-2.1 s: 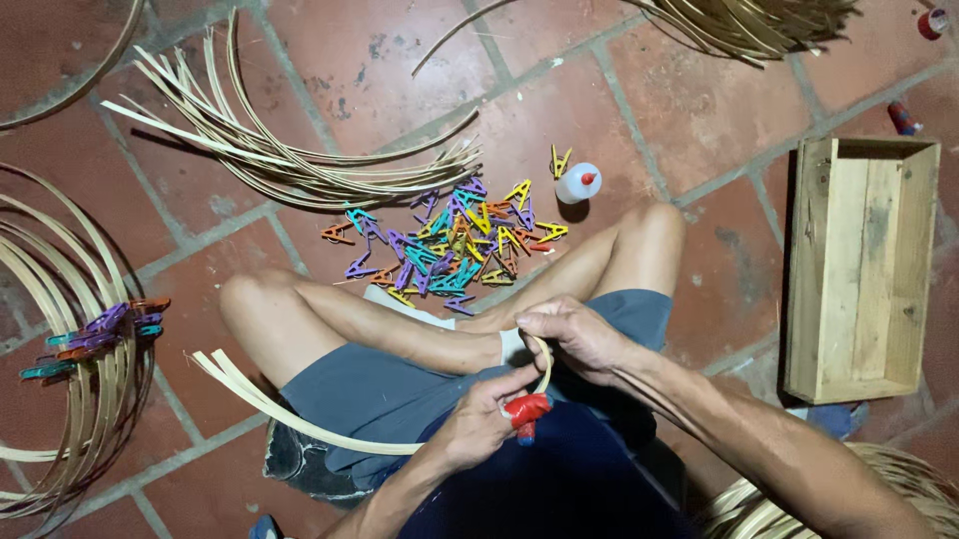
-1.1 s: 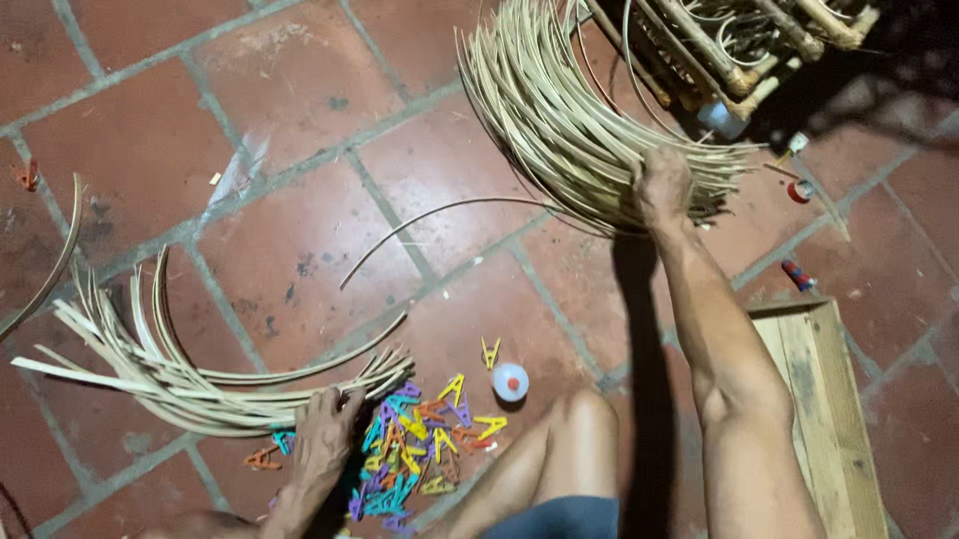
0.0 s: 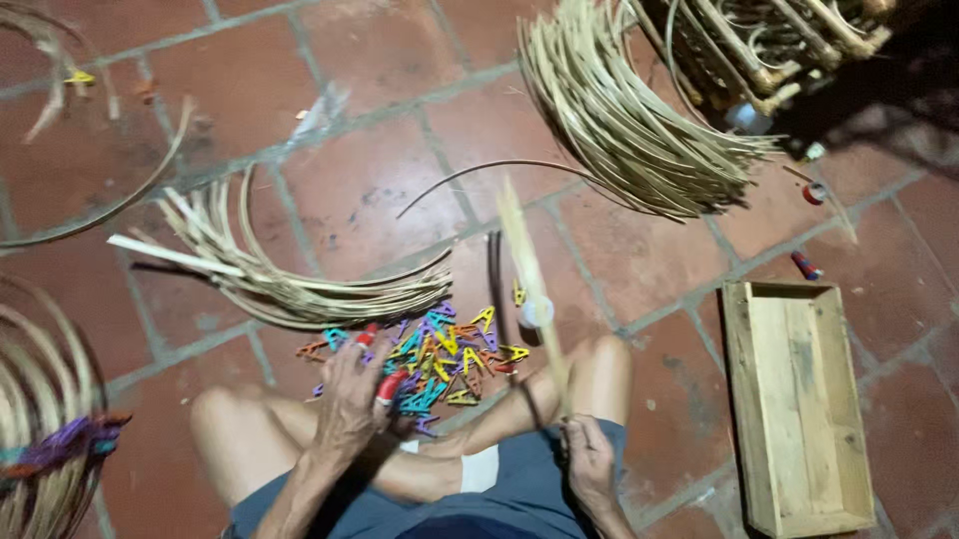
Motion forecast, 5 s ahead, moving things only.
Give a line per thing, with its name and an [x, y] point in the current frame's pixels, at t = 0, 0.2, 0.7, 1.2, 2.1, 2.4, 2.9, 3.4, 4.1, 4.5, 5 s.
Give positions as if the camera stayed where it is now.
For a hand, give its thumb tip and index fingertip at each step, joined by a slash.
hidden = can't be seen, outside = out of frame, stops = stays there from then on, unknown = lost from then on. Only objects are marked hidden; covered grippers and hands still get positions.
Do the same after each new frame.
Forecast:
bunch of curved bamboo strips: [539, 307] [435, 270] outside outside outside outside [252, 357] [291, 307] hidden hidden hidden
bunch of curved bamboo strips: hidden hidden hidden hidden hidden hidden hidden [621, 102] [605, 272] [355, 253] outside
left hand: [398, 375]/[387, 334] [409, 463]/[403, 431] [406, 497]/[427, 467] [425, 505]/[449, 491] [486, 537]/[502, 495] [470, 521]/[484, 475] [393, 372]/[411, 336] [393, 345]/[395, 312] [376, 370]/[367, 334] outside [404, 512]/[413, 524]
right hand: [579, 417]/[567, 421] [535, 419]/[532, 409] [443, 490]/[441, 475] [442, 404]/[420, 387] [478, 439]/[483, 467] [471, 433]/[475, 455] [634, 166]/[639, 165] [659, 143]/[661, 143] [628, 445]/[615, 448] [498, 463]/[488, 451] [440, 474]/[438, 462]

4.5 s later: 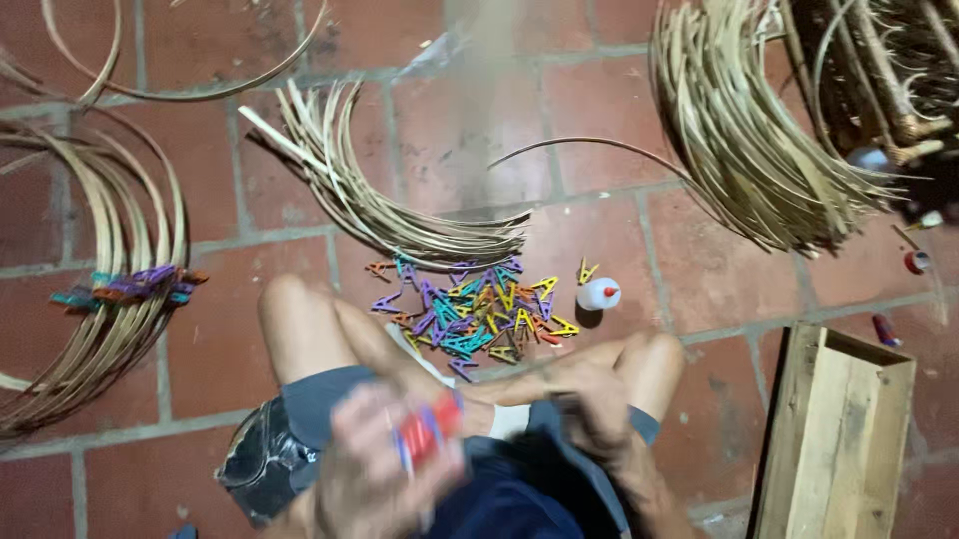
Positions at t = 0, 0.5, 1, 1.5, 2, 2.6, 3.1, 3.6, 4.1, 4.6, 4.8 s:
bunch of curved bamboo strips: [479, 165] [320, 442] [340, 455] [357, 470] [376, 471] [372, 485] [363, 392] [384, 203] hidden hidden hidden
bunch of curved bamboo strips: hidden hidden hidden hidden hidden hidden hidden hidden [739, 118] outside [717, 266]
left hand: [444, 436]/[452, 430] [455, 420]/[459, 435] [486, 409]/[498, 423] [499, 427]/[519, 430] [524, 464]/[543, 459] [522, 482]/[541, 469] [458, 393]/[486, 357] [460, 267]/[478, 244] [456, 295]/[460, 254] [460, 301]/[459, 260] [466, 305]/[466, 263]
right hand: [562, 399]/[557, 384] [492, 400]/[493, 388] [554, 305]/[528, 303] [546, 357]/[523, 374] [533, 380]/[532, 410] [522, 392]/[525, 418] [603, 292]/[593, 288] [770, 137]/[781, 129] [794, 130]/[799, 129] [886, 257]/[870, 259] [672, 383]/[664, 376]

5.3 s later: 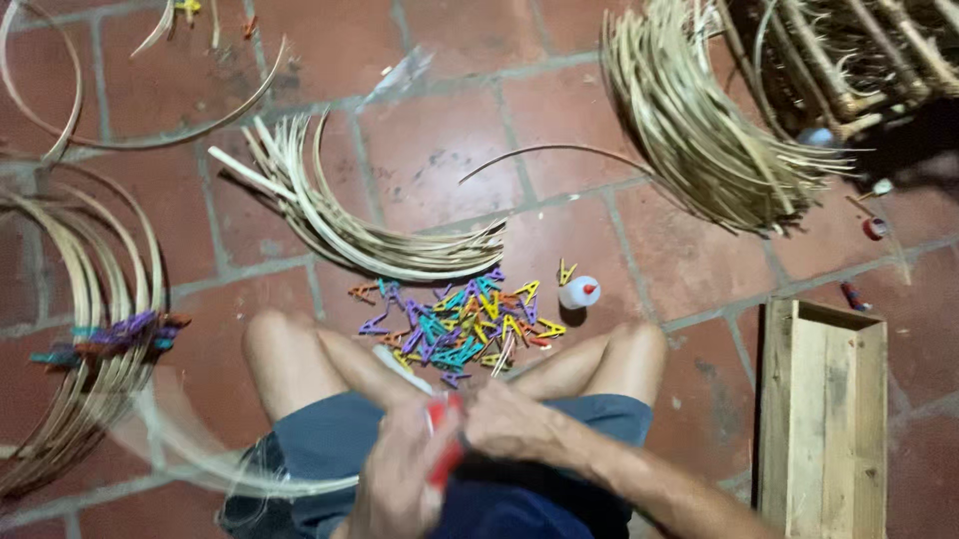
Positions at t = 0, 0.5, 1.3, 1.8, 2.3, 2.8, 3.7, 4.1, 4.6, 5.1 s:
bunch of curved bamboo strips: [307, 487] [328, 501] [366, 514] [370, 521] [301, 331] [351, 259] hidden hidden hidden hidden
bunch of curved bamboo strips: hidden hidden hidden hidden hidden hidden outside outside [414, 314] [392, 303]
left hand: [450, 448]/[449, 423] [449, 457]/[467, 461] [497, 459]/[514, 426] [500, 476]/[516, 447] [440, 342]/[455, 310] [444, 312]/[454, 276] [439, 327]/[434, 299] [503, 282]/[505, 259] [392, 281]/[395, 264] [390, 280]/[389, 269]
right hand: [471, 429]/[472, 418] [488, 379]/[469, 345] [518, 380]/[510, 398] [509, 398]/[504, 418] [648, 223]/[650, 217] [708, 143]/[720, 139] [852, 75]/[842, 80] [751, 157]/[750, 135] [475, 346]/[469, 331] [457, 371]/[467, 364]

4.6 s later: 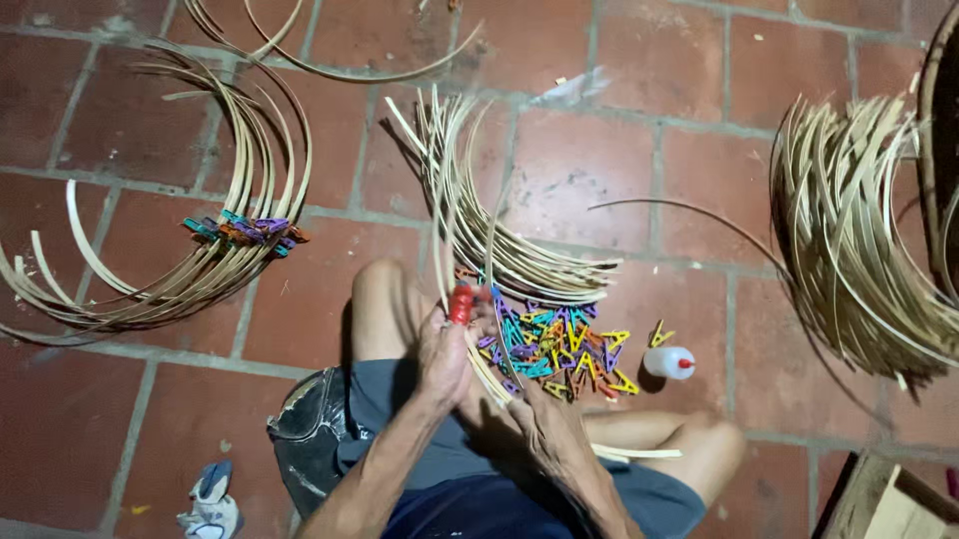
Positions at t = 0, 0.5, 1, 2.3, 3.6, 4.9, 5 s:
bunch of curved bamboo strips: [472, 344] [456, 321] [598, 267] [364, 409] [406, 454] [411, 273] [432, 228]
left hand: [466, 303]/[476, 289] [464, 299]/[467, 288] [623, 296]/[625, 294] [501, 431]/[496, 446] [557, 477]/[565, 489] [553, 377]/[580, 347] [553, 330]/[574, 312]
right hand: [515, 403]/[516, 385] [486, 416]/[499, 415] [575, 448]/[565, 452] [535, 436]/[530, 431] [593, 417]/[573, 435] [730, 334]/[732, 330] [783, 294]/[795, 292]

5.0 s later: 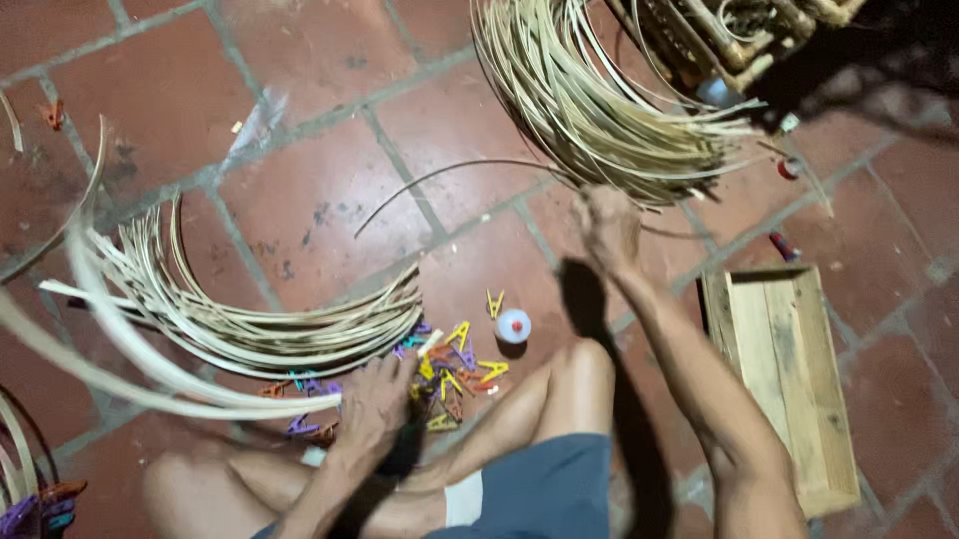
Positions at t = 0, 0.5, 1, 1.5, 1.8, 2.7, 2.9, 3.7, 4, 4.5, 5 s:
bunch of curved bamboo strips: [187, 401] [244, 345] hidden hidden hidden hidden hidden hidden hidden hidden hidden
bunch of curved bamboo strips: hidden hidden [545, 159] [545, 164] [589, 91] [487, 277] [362, 490] outside outside outside outside
left hand: [404, 387]/[412, 355] [399, 355]/[394, 328] [408, 378]/[402, 339] [411, 404]/[404, 360] [415, 398]/[404, 365] [587, 429]/[592, 441] [432, 500]/[434, 484] [408, 529]/[422, 536] [421, 514]/[432, 519] [434, 509]/[446, 479] [461, 521]/[478, 501]
right hand: [575, 207]/[583, 198] [598, 156]/[601, 151] [605, 212]/[594, 207] [607, 163]/[610, 140] [629, 136]/[661, 131] [536, 480]/[533, 465] [488, 538]/[477, 524] [412, 519]/[412, 496] [406, 465]/[395, 454] [458, 434]/[440, 453] [445, 444]/[454, 468]

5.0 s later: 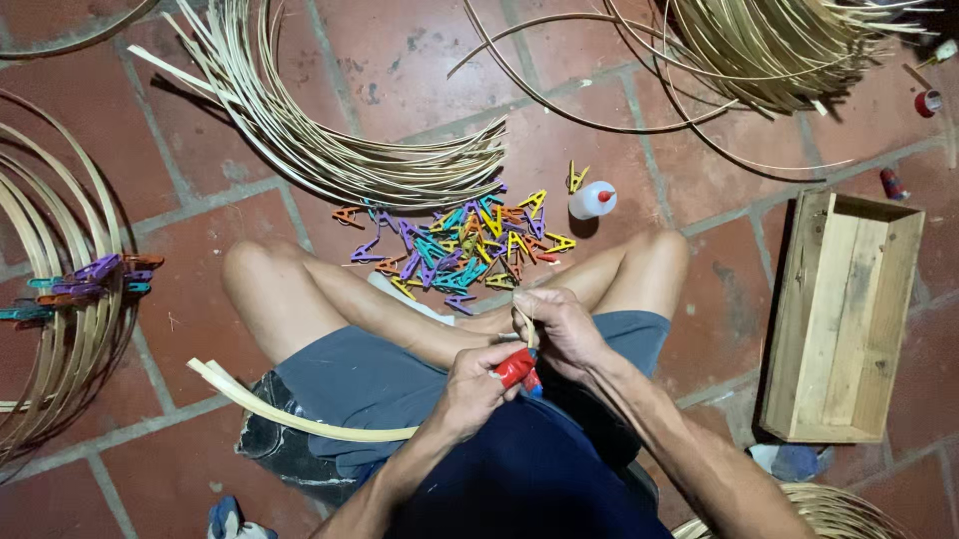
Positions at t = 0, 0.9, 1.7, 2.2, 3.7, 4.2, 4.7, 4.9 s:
bunch of curved bamboo strips: [375, 434] [293, 251] [330, 176] hidden hidden hidden hidden hidden
bunch of curved bamboo strips: [599, 126] [599, 126] [633, 191] [865, 16] [356, 408] [334, 423] [345, 424] [363, 428]
left hand: [523, 366]/[540, 354] [490, 257]/[496, 224] [462, 242]/[469, 217] [465, 274]/[476, 236] [468, 381]/[481, 373] [474, 366]/[488, 372] [493, 348]/[515, 344] [510, 358]/[529, 352]
right hand: [520, 296]/[524, 319] [665, 131]/[673, 120] [625, 197]/[625, 170] [774, 118]/[755, 122] [507, 360]/[503, 356] [490, 327]/[463, 301] [525, 288]/[504, 305] [524, 291]/[517, 316]

